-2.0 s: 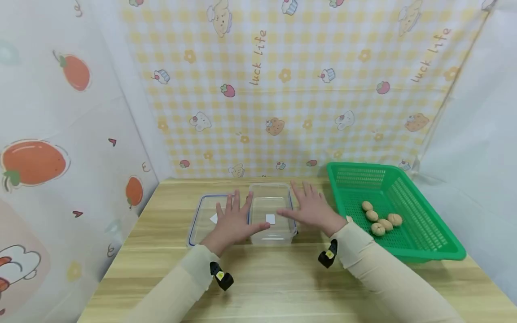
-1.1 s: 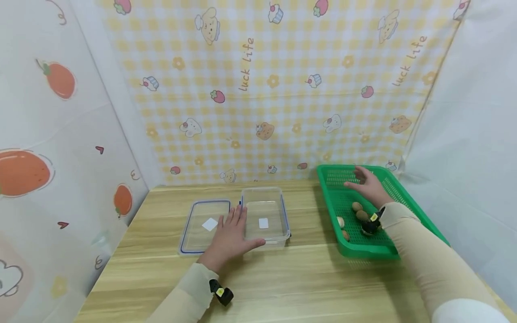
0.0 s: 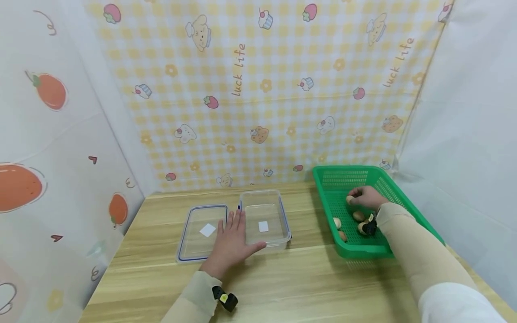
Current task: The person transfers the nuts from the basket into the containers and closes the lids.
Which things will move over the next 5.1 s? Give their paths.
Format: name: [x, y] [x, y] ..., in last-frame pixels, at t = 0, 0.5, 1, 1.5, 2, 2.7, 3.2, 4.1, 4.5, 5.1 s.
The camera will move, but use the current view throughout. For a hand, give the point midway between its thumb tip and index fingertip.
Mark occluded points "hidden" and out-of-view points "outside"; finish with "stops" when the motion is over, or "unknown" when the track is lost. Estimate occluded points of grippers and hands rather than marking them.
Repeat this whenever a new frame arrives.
light brown walnut: [351, 199] [340, 183] [320, 173] [289, 177] [265, 187] [253, 198] [249, 203] [247, 209] stops
right hand: [347, 199] [335, 181] [316, 171] [284, 176] [260, 187] [247, 198] [244, 204] [243, 207] [253, 192] [285, 180]

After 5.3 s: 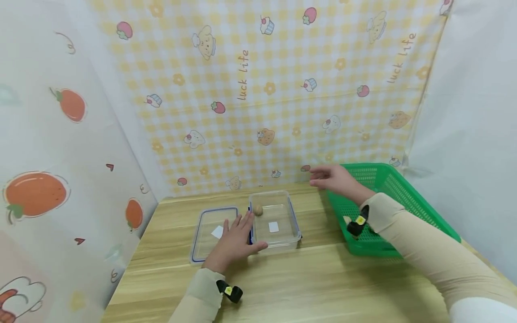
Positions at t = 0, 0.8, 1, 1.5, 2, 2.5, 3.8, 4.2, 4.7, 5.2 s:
light brown walnut: [369, 214] [369, 214] [369, 214] [369, 214] [368, 214] [369, 203] [328, 178] [311, 178] [292, 184] [279, 193]
right hand: [307, 177] [355, 190] [361, 199] [365, 209] [365, 215] [366, 205] [324, 179] [307, 179] [287, 185] [274, 195]

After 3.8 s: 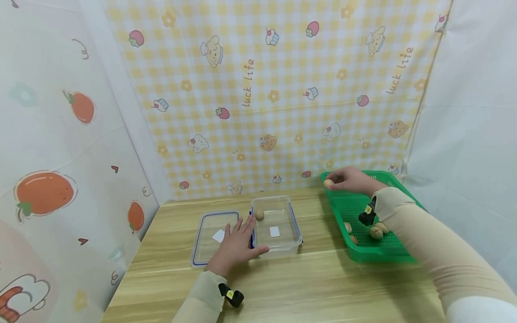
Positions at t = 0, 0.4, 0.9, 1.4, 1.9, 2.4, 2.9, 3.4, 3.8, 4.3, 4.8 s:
light brown walnut: [329, 183] [312, 183] [294, 188] [281, 197] [272, 205] [269, 209] stops
right hand: [324, 184] [308, 185] [289, 190] [276, 200] [267, 207] [265, 212] [266, 213] [265, 215] [270, 198] [318, 175] [358, 181]

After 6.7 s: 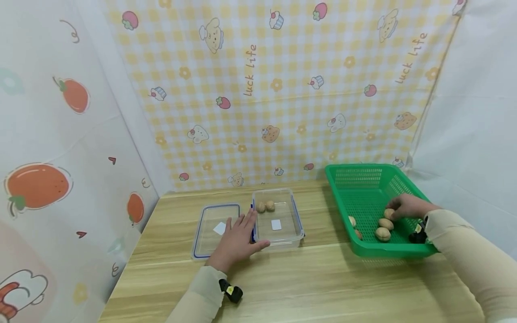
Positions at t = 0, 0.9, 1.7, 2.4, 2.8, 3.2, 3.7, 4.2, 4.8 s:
light brown walnut: [390, 214] [359, 182] [308, 175] [285, 186] [282, 192] [279, 194] [282, 204] stops
right hand: [389, 213] [356, 180] [305, 176] [282, 185] [278, 191] [275, 194] [276, 192] [300, 174] [347, 176]

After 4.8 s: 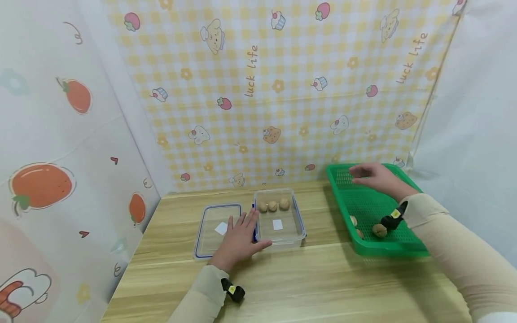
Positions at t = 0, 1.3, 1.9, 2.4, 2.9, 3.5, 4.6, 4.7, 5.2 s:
light brown walnut: [387, 224] [387, 224] [387, 224] [389, 225] [392, 228] [385, 215] [327, 200] [320, 199] [286, 204]
right hand: [349, 176] [383, 204] [384, 219] [385, 228] [388, 230] [380, 215] [323, 198] [317, 198] [284, 204]

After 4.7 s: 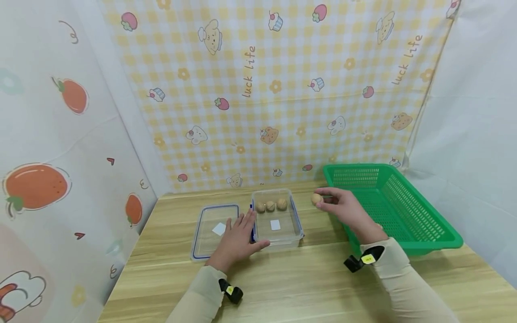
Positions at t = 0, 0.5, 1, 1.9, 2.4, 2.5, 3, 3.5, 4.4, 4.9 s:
light brown walnut: [317, 199] [283, 204] [271, 203] [261, 210] [267, 217] stops
right hand: [314, 198] [281, 204] [267, 203] [260, 206] [260, 202] [261, 202] [293, 193] [332, 196] [367, 214] [372, 233]

